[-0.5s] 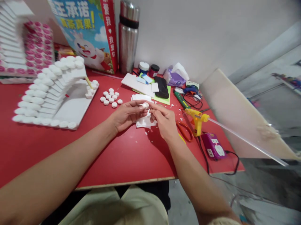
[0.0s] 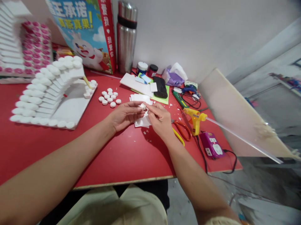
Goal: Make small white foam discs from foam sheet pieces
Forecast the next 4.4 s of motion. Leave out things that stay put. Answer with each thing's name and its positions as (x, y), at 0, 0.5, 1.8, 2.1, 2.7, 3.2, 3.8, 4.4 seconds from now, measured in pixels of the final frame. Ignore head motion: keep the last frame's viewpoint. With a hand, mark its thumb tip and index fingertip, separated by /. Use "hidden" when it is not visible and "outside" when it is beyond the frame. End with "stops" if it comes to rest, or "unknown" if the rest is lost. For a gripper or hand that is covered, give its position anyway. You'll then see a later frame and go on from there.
left hand: (143, 110)/(144, 103) (145, 110)/(144, 106) (145, 110)/(144, 106) (144, 108)/(142, 105) (144, 109)/(141, 106) (147, 108)/(143, 105) (147, 109)/(143, 106) (150, 112)/(145, 105)
right hand: (150, 111)/(141, 103) (149, 111)/(142, 106) (152, 111)/(149, 109) (150, 111)/(146, 109) (149, 115)/(144, 111) (152, 112)/(146, 109) stops

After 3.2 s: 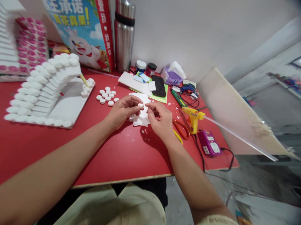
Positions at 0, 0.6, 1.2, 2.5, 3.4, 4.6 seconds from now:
small white foam disc: (141, 106) (140, 107) (143, 109) (140, 110) (142, 113) hidden
left hand: (144, 107)/(141, 103) (144, 107)/(141, 105) (147, 111)/(143, 104) (141, 111)/(141, 110) (144, 112)/(143, 114) (121, 89)/(122, 94)
right hand: (150, 110)/(144, 108) (149, 111)/(144, 109) (151, 110)/(145, 109) (148, 112)/(142, 110) (140, 110)/(144, 112) (148, 108)/(146, 108)

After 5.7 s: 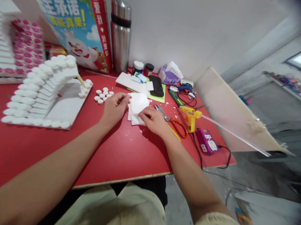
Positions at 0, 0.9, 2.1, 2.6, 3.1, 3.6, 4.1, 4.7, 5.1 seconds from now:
thin white foam sheet: (139, 104) (147, 119) (145, 119) (149, 118) (150, 119) (149, 122) (151, 117) (145, 115) (146, 121)
left hand: (130, 96)/(130, 99) (139, 106)/(138, 98) (141, 105)/(139, 107) (135, 105)/(139, 103) (144, 106)/(139, 114) (143, 108)/(141, 112) (138, 107)/(143, 105) (135, 104)/(134, 103) (141, 110)/(141, 108)
right hand: (140, 113)/(141, 119) (167, 92)/(156, 107) (145, 112)/(144, 104) (150, 108)/(146, 105) (150, 110)/(146, 109) (142, 112)/(143, 109) (149, 110)/(147, 107) (163, 101)/(157, 101) (141, 113)/(141, 114)

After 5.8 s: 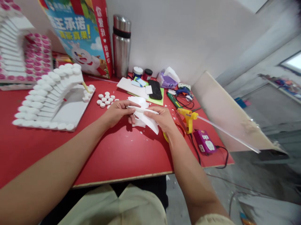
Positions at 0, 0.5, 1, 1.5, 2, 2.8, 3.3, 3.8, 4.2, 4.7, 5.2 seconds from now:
thin white foam sheet: (147, 118) (146, 116) (153, 126) (152, 125) (157, 127) (157, 132) (155, 131) (143, 117) (153, 132) (151, 130) (150, 130)
left hand: (139, 111)/(140, 108) (136, 107)/(137, 106) (139, 113)/(141, 111) (141, 115)/(141, 114) (141, 113)/(143, 116) (143, 117)/(135, 124) (141, 118)/(137, 122) (138, 113)/(135, 119) (141, 115)/(137, 120) (140, 114)/(137, 119) (139, 115)/(138, 117)
right hand: (143, 113)/(144, 112) (150, 114)/(145, 111) (153, 104)/(148, 105) (142, 115)/(144, 119) (144, 115)/(144, 118) (141, 119)/(143, 122) (142, 116)/(144, 119) (141, 115)/(139, 117) (142, 115)/(144, 120) stops

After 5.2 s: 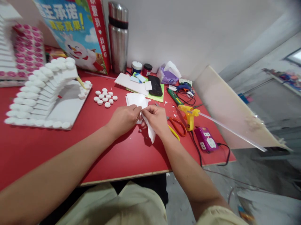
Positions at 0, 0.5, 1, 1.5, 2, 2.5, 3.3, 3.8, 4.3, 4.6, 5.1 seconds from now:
thin white foam sheet: (150, 128) (152, 127) (150, 127) (150, 127) (149, 124) (150, 122) (149, 126) (150, 124) (151, 124) (151, 122) (153, 123)
left hand: (138, 112)/(137, 114) (139, 113)/(145, 108) (142, 109)/(143, 114) (141, 110)/(145, 111) (139, 107)/(143, 109) (139, 108)/(143, 110) (140, 111)/(138, 114) (141, 108)/(144, 109) (138, 107)/(142, 110) (140, 108)/(142, 109) (139, 108)/(141, 108)
right hand: (140, 110)/(142, 115) (142, 109)/(144, 112) (139, 107)/(141, 111) (140, 108)/(141, 112) (143, 103)/(141, 109) (139, 107)/(142, 110) (140, 109)/(143, 112) (140, 107)/(142, 110) (141, 103)/(143, 108) (143, 103)/(141, 107) (139, 109)/(143, 109)

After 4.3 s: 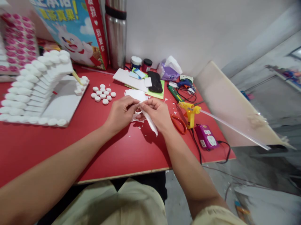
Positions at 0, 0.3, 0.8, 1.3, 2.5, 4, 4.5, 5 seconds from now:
left hand: (137, 104)/(141, 107) (139, 105)/(141, 106) (138, 105)/(140, 105) (139, 105)/(141, 110) (142, 106)/(141, 106) (144, 106)/(144, 110) (141, 106)/(143, 109) (144, 107)/(143, 107)
right hand: (140, 100)/(143, 105) (142, 100)/(140, 104) (138, 106)/(142, 106) (137, 104)/(141, 109) (139, 106)/(143, 110) (139, 104)/(144, 109) (141, 105)/(143, 110) (141, 107)/(143, 111)

